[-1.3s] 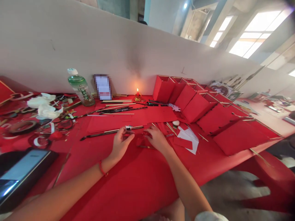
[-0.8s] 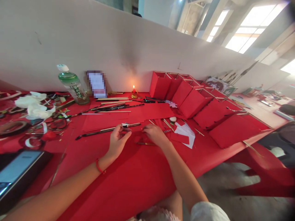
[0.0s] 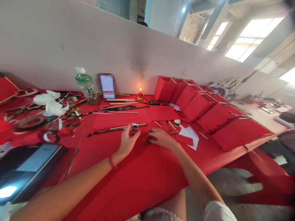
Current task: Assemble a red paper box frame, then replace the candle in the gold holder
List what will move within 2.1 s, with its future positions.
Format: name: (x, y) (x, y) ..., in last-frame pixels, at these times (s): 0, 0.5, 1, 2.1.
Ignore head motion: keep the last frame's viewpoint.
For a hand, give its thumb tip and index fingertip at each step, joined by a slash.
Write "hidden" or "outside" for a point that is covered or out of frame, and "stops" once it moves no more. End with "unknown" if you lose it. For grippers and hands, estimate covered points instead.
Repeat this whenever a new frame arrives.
right hand: (150, 138)/(149, 138) (150, 141)/(148, 141) (156, 145)/(155, 143) (162, 142)/(157, 141)

